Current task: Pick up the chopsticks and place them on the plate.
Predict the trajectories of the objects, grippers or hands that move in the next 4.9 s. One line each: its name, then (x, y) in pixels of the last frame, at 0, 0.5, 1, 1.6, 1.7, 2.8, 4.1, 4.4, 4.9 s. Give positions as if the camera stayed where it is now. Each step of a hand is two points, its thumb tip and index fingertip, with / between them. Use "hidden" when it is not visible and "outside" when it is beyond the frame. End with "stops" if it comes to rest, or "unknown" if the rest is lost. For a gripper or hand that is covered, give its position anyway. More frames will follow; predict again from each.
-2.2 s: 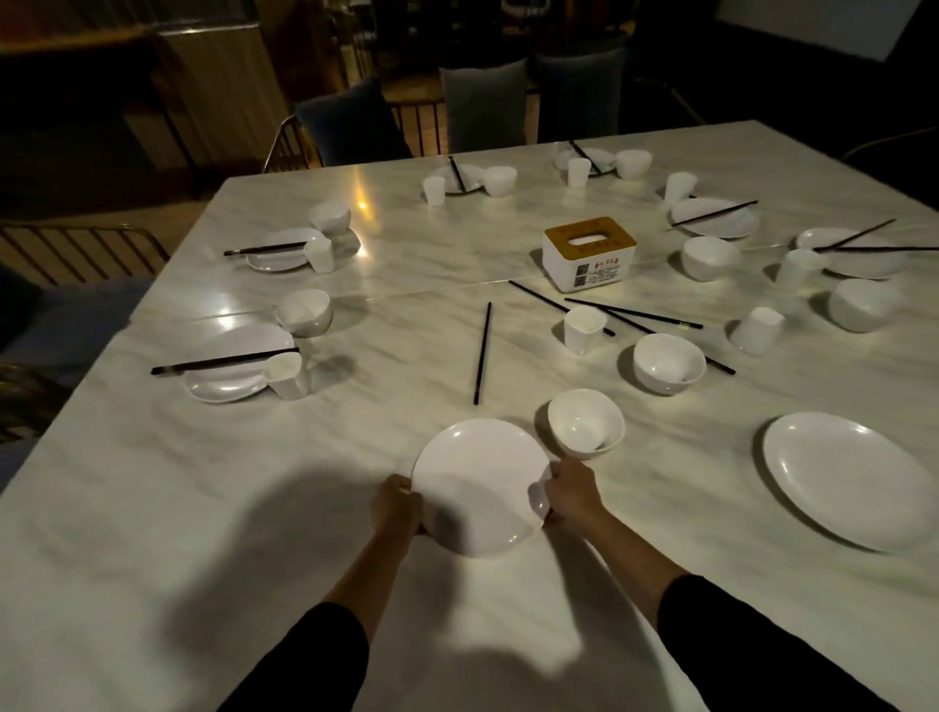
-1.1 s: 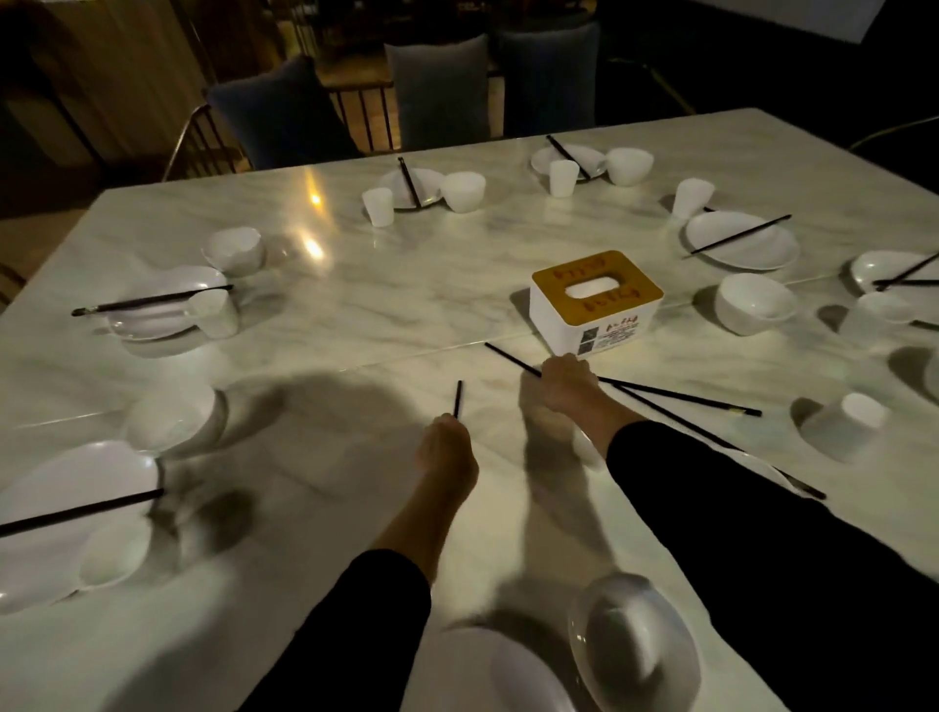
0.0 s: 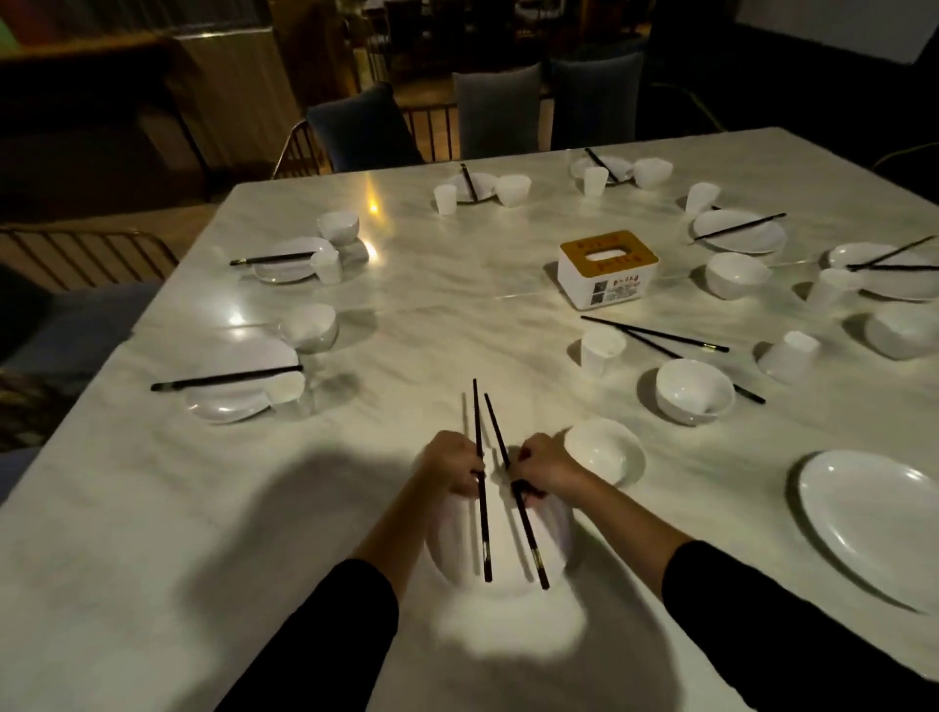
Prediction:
black chopstick: (481, 480) (489, 549) (497, 553) (515, 566) stops
black chopstick: (516, 490) (509, 546) (503, 553) (520, 565) stops
white bowl: (603, 454) (603, 454) (603, 454) (603, 454) (603, 454) (549, 411) (453, 424) (440, 439) (435, 457)
small white cup: (600, 351) (600, 351) (600, 351) (600, 351) (600, 351) (600, 351) (593, 349) (552, 392) (547, 442)
left hand: (478, 465)/(483, 460) (488, 542)/(486, 527) (490, 554)/(494, 531) (473, 535)/(472, 514) (448, 525)/(452, 498) (446, 510)/(448, 495) (446, 432)/(426, 419) (431, 444)/(410, 436) (432, 459)/(409, 444)
right hand: (510, 478)/(517, 481) (511, 536)/(509, 528) (513, 547)/(505, 528) (521, 525)/(514, 510) (552, 483)/(551, 476) (581, 430)/(572, 414) (579, 363)/(609, 337) (543, 417)/(555, 374) (548, 471)/(538, 412)

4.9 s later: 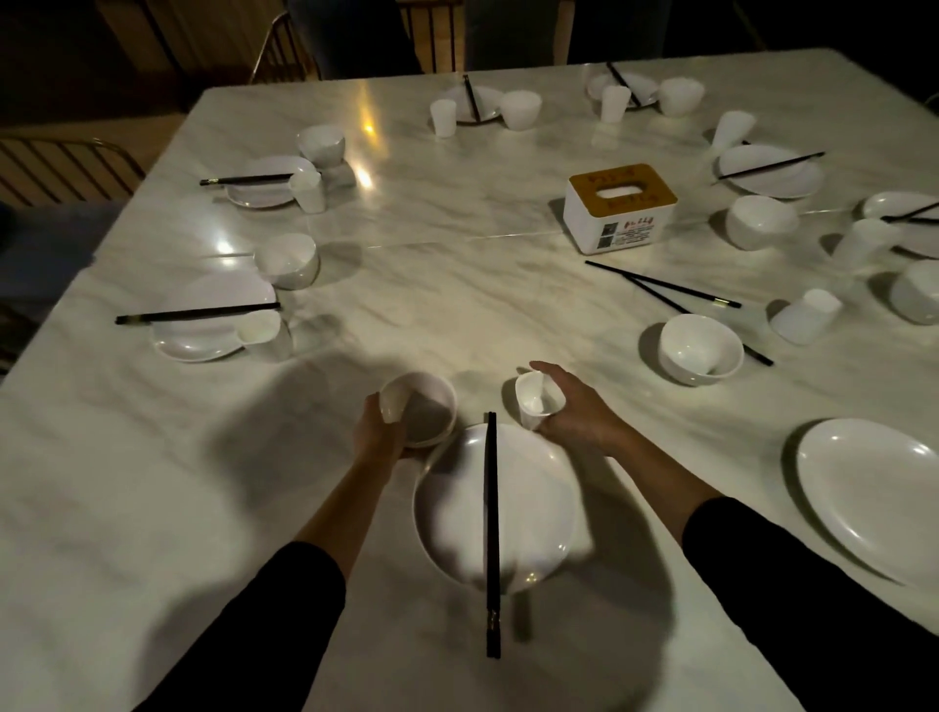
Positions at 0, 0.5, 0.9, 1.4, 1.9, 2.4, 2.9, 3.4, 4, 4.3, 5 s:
white plate: (496, 508) (498, 515) (525, 520) stops
black chopstick: (489, 534) (489, 534) (489, 534) (489, 534) (489, 534) (489, 534) (489, 534) (489, 534) (536, 555) (539, 557) (533, 541)
black chopstick: (496, 534) (496, 534) (496, 534) (496, 534) (496, 534) (496, 534) (496, 534) (496, 534) (544, 558) (546, 560) (540, 542)
white bowl: (418, 408) (417, 410) (417, 410) (417, 410) (417, 410) (435, 423) (442, 429) stops
small white cup: (538, 398) (537, 405) (575, 416) stops
left hand: (416, 411)/(392, 393) (418, 494)/(427, 489) (446, 487)/(450, 500) (450, 499)/(460, 499) (463, 496)/(452, 503) (418, 445)/(422, 445) (433, 447)/(432, 457) (436, 443)/(421, 457) (523, 544)/(524, 520) (527, 549)/(529, 523) (564, 525)/(581, 503)
right hand: (537, 428)/(531, 365) (537, 438)/(534, 376) (573, 449)/(570, 384) (576, 448)/(577, 379) (579, 447)/(579, 378) (580, 450)/(574, 385) (584, 448)/(583, 378) (579, 451)/(585, 381) (554, 548)/(550, 537) (546, 558)/(539, 555) (656, 537)/(643, 524)

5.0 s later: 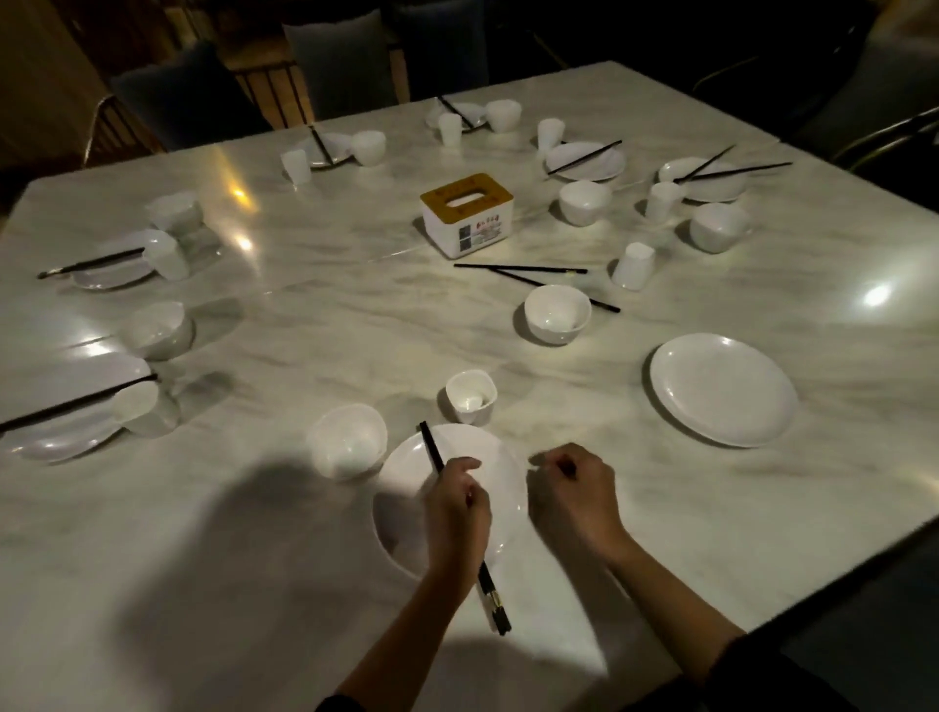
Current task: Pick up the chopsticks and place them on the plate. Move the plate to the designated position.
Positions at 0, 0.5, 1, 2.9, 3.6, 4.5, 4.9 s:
black chopstick: (521, 267) (521, 267) (521, 267) (685, 399) (712, 400) (698, 403) (698, 402)
black chopstick: (553, 289) (553, 289) (553, 289) (717, 392) (713, 400) (707, 401) (705, 401)
left hand: (470, 489)/(480, 466) (655, 387)/(646, 375) (660, 364)/(644, 351) (702, 371)/(687, 375) (737, 401)/(752, 396) (735, 398)/(729, 394) (737, 398)/(733, 393)
right hand: (548, 472)/(535, 465) (748, 356)/(746, 344) (711, 340)/(709, 332) (737, 383)/(725, 383) (747, 392)/(734, 386) (743, 399)/(742, 389) (739, 398)/(743, 387)

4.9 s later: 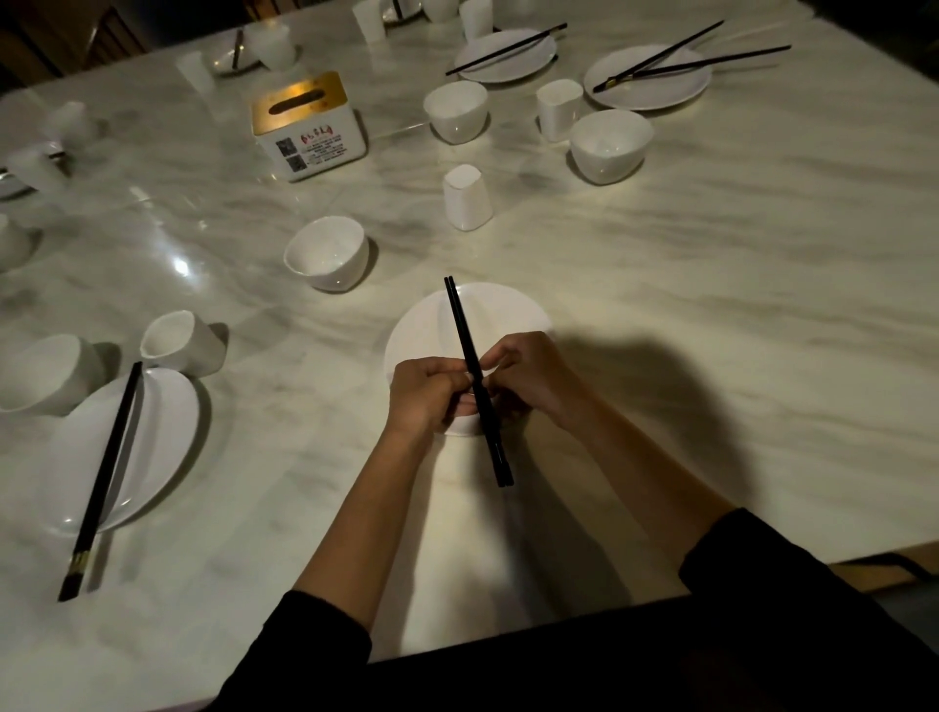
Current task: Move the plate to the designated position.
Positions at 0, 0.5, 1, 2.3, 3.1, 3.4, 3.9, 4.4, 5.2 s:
white bowl: (327, 252) (327, 252) (328, 253) (366, 297) (360, 292) (360, 292) (360, 292) (363, 290) (373, 287)
small white cup: (467, 197) (467, 197) hidden (502, 250) stops
left hand: (468, 384)/(475, 376) (430, 355)/(436, 354) (328, 269)/(290, 268) (347, 323)/(338, 294) (382, 386)/(392, 386) (378, 387)/(389, 384) (365, 355)/(367, 358) (338, 320)/(349, 305) (340, 225)/(356, 213)
right hand: (488, 384)/(483, 370) (499, 336)/(501, 329) (456, 204)/(434, 188) (502, 278)/(509, 238) (500, 284)/(502, 238) (499, 286)/(499, 240) (499, 294)/(498, 242) (503, 295)/(499, 243) (561, 277)/(543, 252)

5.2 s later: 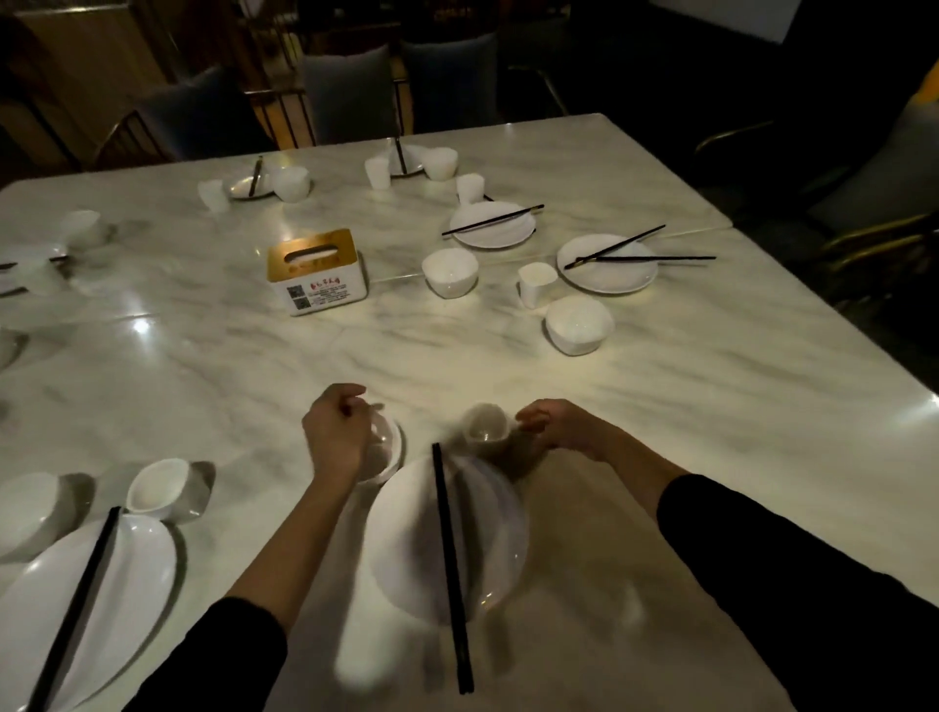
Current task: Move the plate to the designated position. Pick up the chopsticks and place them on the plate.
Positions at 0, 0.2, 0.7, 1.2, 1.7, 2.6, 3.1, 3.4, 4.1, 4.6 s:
black chopstick: (648, 258) (648, 258) (648, 258) (648, 258) (648, 258) (648, 258) (648, 258) (650, 260) (621, 240) (627, 262)
black chopstick: (615, 247) (615, 247) (615, 247) (615, 247) (615, 247) (615, 247) (615, 247) (612, 247) (585, 264) (589, 261)
left hand: (350, 408)/(364, 394) (504, 379)/(514, 370) (761, 378)/(720, 367) (737, 351)/(695, 334) (782, 326)/(750, 311) (793, 330)/(758, 316) (656, 258)/(640, 247) (649, 255)/(630, 242) (632, 240)/(629, 248) (640, 247)/(632, 257)
right hand: (538, 455)/(522, 425) (580, 421)/(570, 400) (781, 381)/(766, 337) (778, 360)/(761, 321) (824, 326)/(803, 295) (860, 272)/(828, 256) (726, 210)/(699, 205) (650, 215)/(632, 224) (586, 225)/(590, 223) (617, 241)/(612, 239)

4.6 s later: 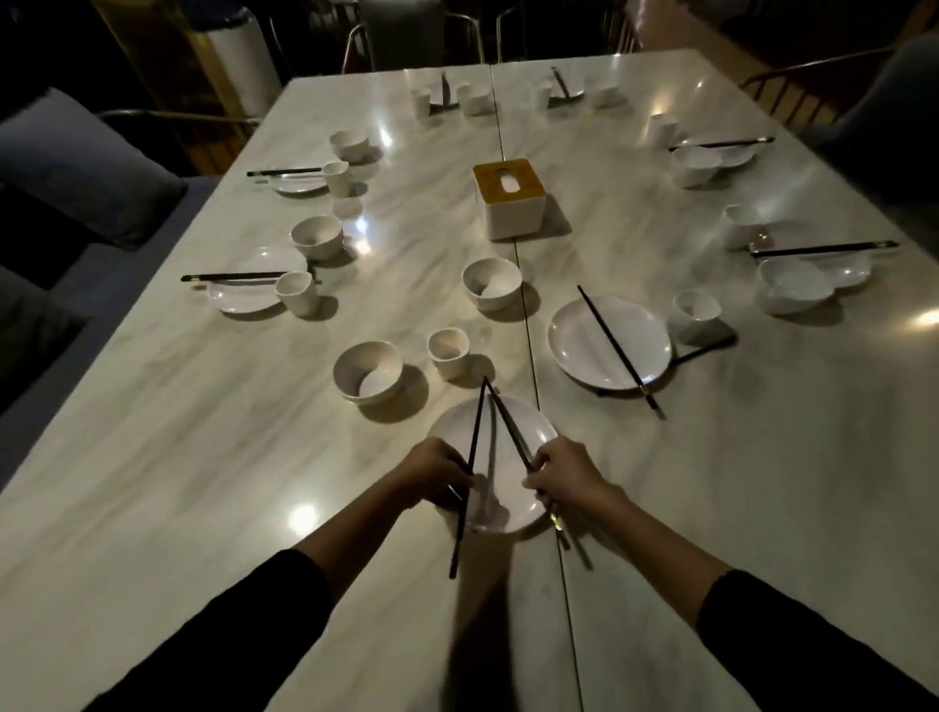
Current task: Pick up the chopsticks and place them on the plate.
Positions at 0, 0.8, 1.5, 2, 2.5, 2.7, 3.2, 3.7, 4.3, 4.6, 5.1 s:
white plate: (491, 462) (491, 462) (491, 462) (491, 462) (493, 465) (485, 471) (409, 528) (406, 549) stops
black chopstick: (468, 477) (490, 476) (494, 483) (494, 487) (421, 565) stops
black chopstick: (525, 461) (498, 477) (500, 484) (501, 487) (428, 566) stops
white bowl: (368, 373) (368, 373) (368, 373) (368, 373) (368, 373) (368, 373) (368, 373) (368, 373) (369, 371) (366, 377) (339, 443)
small white cup: (449, 352) (449, 352) (449, 352) (449, 352) (449, 352) (449, 352) (449, 352) (449, 352) (448, 350) (449, 358) (475, 447)
left hand: (470, 486)/(468, 481) (486, 483)/(492, 481) (485, 488)/(489, 486) (489, 493)/(490, 490) (424, 471)/(420, 454) (412, 484)/(414, 464) (325, 536)/(334, 508) (325, 541)/(334, 516) (351, 380)/(347, 387) (345, 390)/(351, 391) (316, 453)/(324, 448)
right hand: (527, 486)/(532, 478) (506, 494)/(500, 483) (507, 497)/(500, 483) (509, 496)/(504, 484) (569, 456)/(574, 431) (564, 466)/(555, 455) (491, 536)/(486, 517) (479, 540)/(485, 515) (419, 379)/(460, 319) (423, 384)/(438, 334) (437, 478)/(469, 422)

